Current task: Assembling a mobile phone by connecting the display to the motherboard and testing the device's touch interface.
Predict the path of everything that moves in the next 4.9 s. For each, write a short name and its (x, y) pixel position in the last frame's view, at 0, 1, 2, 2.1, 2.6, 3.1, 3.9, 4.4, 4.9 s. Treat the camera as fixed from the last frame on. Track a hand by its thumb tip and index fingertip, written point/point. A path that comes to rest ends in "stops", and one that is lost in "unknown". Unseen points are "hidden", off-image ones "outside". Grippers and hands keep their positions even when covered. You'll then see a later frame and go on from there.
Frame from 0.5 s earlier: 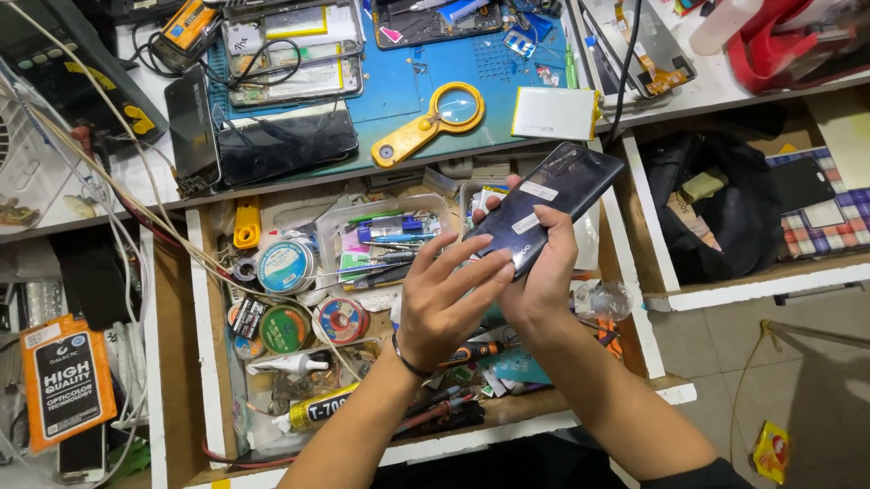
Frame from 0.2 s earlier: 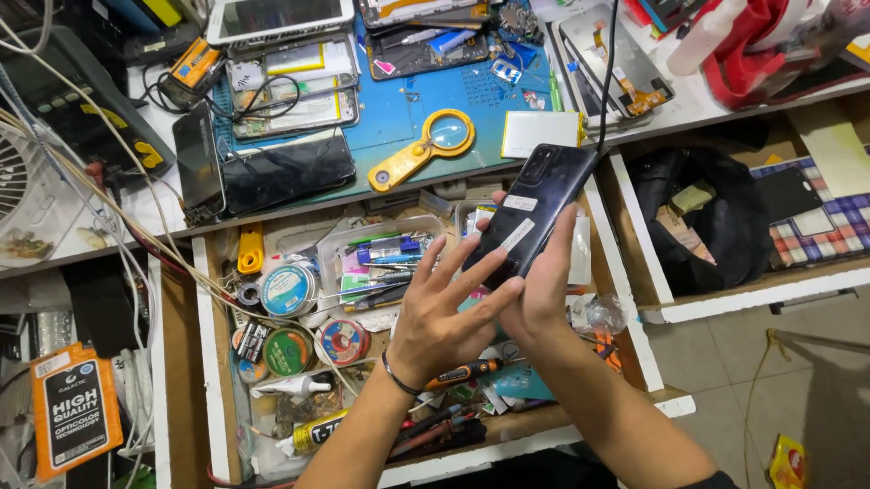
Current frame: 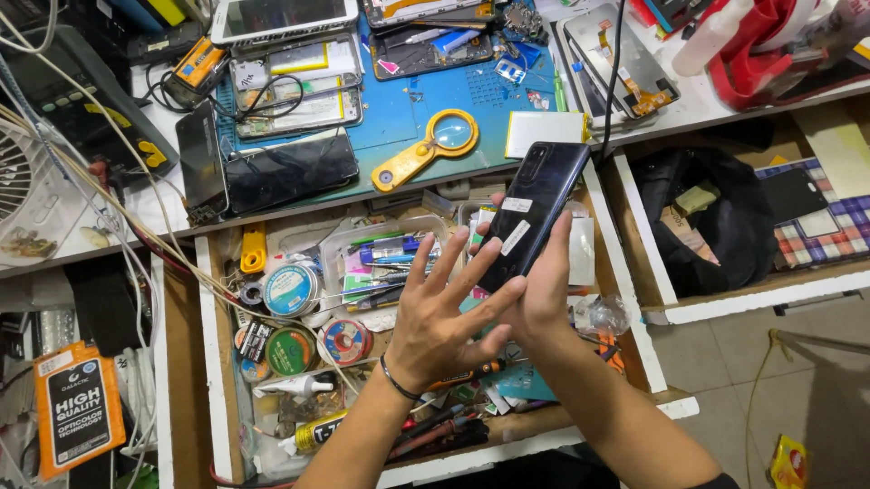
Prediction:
black smartphone with white stickers: (529, 216) (434, 246) (398, 308) (397, 306) (406, 302) (402, 290) (395, 316) (393, 303) (390, 310)
left hand: (506, 318)/(529, 280) (427, 318)/(448, 241) (359, 282)/(362, 263) (361, 281)/(366, 263) (368, 276)/(369, 267) (366, 264)/(369, 249) (393, 273)/(372, 248) (393, 278)/(378, 261) (349, 265)/(351, 221)
right hand: (574, 211)/(499, 193) (432, 295)/(441, 240) (424, 355)/(399, 338) (426, 352)/(394, 327) (430, 341)/(379, 283) (423, 336)/(379, 260) (398, 346)/(375, 336) (407, 336)/(393, 331) (387, 344)/(368, 334)

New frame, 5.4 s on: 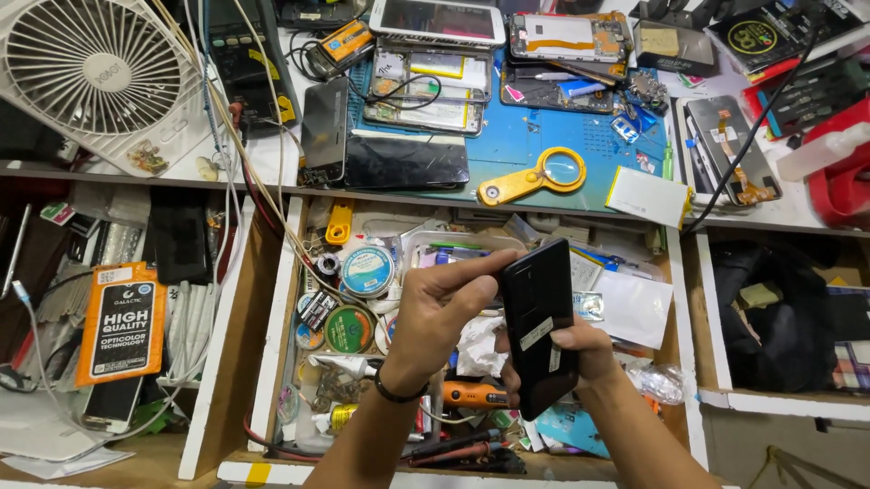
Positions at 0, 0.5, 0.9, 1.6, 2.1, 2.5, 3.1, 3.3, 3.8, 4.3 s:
black smartphone with white stickers: (540, 327) (538, 326) (541, 325) (510, 320) (514, 308) (507, 310) (507, 314) (513, 324) (548, 303) (580, 275)
left hand: (494, 281)/(512, 253) (519, 291)/(508, 242) (517, 284)/(507, 242) (524, 285)/(519, 265) (511, 268)/(515, 267) (495, 262)/(512, 266) (494, 269)/(507, 259) (488, 267)/(501, 250) (496, 263)/(522, 225) (554, 303)/(549, 228)
right hand: (555, 337)/(499, 305) (553, 327)/(515, 321) (559, 324)/(517, 329) (507, 343)/(493, 342) (507, 337)/(482, 318) (506, 339)/(480, 320) (509, 342)/(481, 316) (506, 355)/(481, 334) (553, 312)/(521, 298) (590, 268)/(559, 265)

